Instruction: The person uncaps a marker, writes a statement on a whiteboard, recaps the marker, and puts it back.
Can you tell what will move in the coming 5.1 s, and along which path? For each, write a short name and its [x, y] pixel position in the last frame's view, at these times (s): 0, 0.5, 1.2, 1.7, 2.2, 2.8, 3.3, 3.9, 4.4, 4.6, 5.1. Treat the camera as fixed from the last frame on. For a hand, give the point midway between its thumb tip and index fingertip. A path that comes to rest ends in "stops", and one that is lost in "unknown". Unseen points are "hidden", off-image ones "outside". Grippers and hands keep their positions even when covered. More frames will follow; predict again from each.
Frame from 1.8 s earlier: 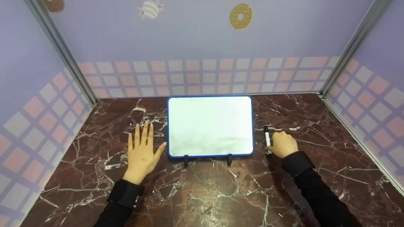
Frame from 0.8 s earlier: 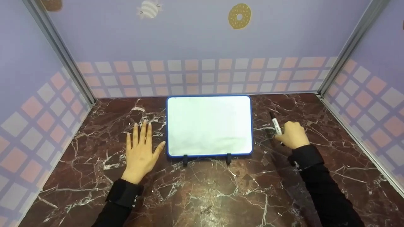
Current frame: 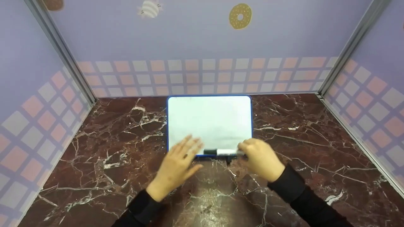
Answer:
white marker pen: [227, 152] [217, 160] [213, 160] [208, 158] [206, 156] [204, 157] [227, 141] [230, 139] [231, 141] [232, 141] [228, 147]
black marker cap: [210, 152] [201, 163] [196, 164] [192, 162] [190, 160] [189, 161] [167, 146] [149, 143] [151, 155] stops
left hand: [200, 151] [202, 160] [199, 161] [195, 160] [192, 160] [191, 160] [165, 145] [148, 144] [150, 149] [150, 144] [220, 142]
right hand: [238, 152] [225, 157] [221, 157] [215, 152] [212, 149] [212, 149] [237, 135] [240, 135] [239, 135] [240, 135] [231, 140]

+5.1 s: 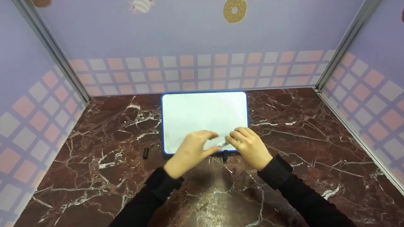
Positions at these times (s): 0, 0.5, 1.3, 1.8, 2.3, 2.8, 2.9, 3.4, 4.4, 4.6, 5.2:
white marker pen: [223, 144] [229, 141] [231, 128] [206, 118] [192, 117] [190, 116] [190, 116] [190, 122] [196, 116] [196, 116] [197, 122]
left hand: [215, 140] [220, 141] [195, 117] [161, 120] stops
right hand: [227, 137] [225, 132] [225, 123] [192, 111] [180, 113] [178, 111] [178, 112] [179, 120] [184, 112] [183, 112] [185, 118]

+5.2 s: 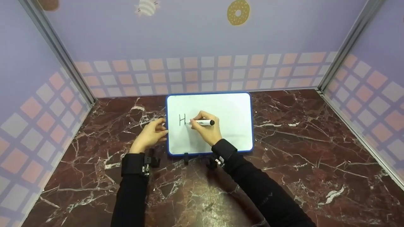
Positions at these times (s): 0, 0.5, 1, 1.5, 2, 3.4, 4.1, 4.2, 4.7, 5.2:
white marker pen: [201, 123] [204, 121] [203, 123] [210, 118] [209, 118] [215, 122] [218, 118] [219, 119] [220, 117] [231, 116]
right hand: [190, 119] [193, 117] [192, 119] [198, 113] [197, 113] [205, 117] [208, 115] [209, 115] [210, 113] [221, 112]

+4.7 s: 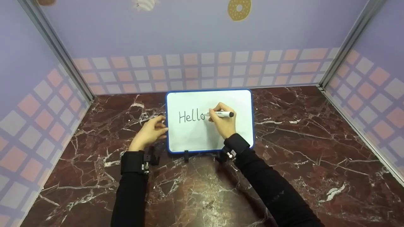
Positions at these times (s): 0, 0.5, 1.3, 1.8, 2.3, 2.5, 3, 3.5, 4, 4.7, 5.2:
white marker pen: [220, 114] [232, 113] [232, 113] [235, 113] [238, 113] [240, 113] [239, 112] [245, 113] [245, 113] [250, 110] [249, 113]
right hand: [210, 110] [222, 109] [223, 109] [226, 109] [231, 109] [234, 110] [231, 108] [237, 109] [238, 110] [241, 104] [241, 109]

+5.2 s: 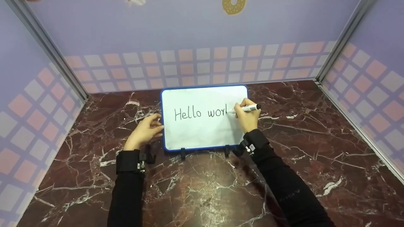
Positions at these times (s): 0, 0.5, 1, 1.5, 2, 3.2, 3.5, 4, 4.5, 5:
white marker pen: [245, 109] [252, 109] [250, 109] [253, 105] [256, 108] [260, 108] [259, 107] [262, 108] [270, 108] [274, 110]
black marker cap: hidden hidden hidden hidden hidden hidden hidden hidden [147, 150] [162, 134]
left hand: [161, 119] [161, 120] [161, 120] [161, 120] [161, 119] [161, 120] [161, 120] [161, 120] [143, 135] [141, 138]
right hand: [237, 105] [245, 105] [243, 106] [244, 100] [250, 105] [253, 104] [253, 105] [256, 104] [263, 102] [265, 103]

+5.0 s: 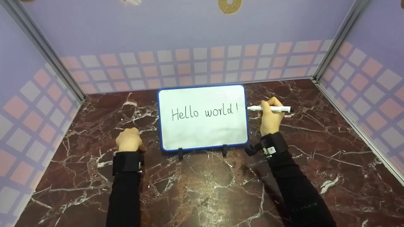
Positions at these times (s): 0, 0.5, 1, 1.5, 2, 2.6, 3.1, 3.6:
white marker pen: [271, 109] [253, 115] [237, 123] [237, 124] [239, 123] [224, 119] [237, 111] hidden
black marker cap: [159, 134] [178, 115] [206, 126] [210, 128] [213, 129] [205, 123] [218, 107] hidden
left hand: [138, 139] [180, 114] [207, 123] [213, 126] [216, 127] [207, 122] [197, 110] unknown
right hand: [262, 102] [242, 108] [225, 117] [222, 120] [222, 122] [221, 119] [235, 109] unknown

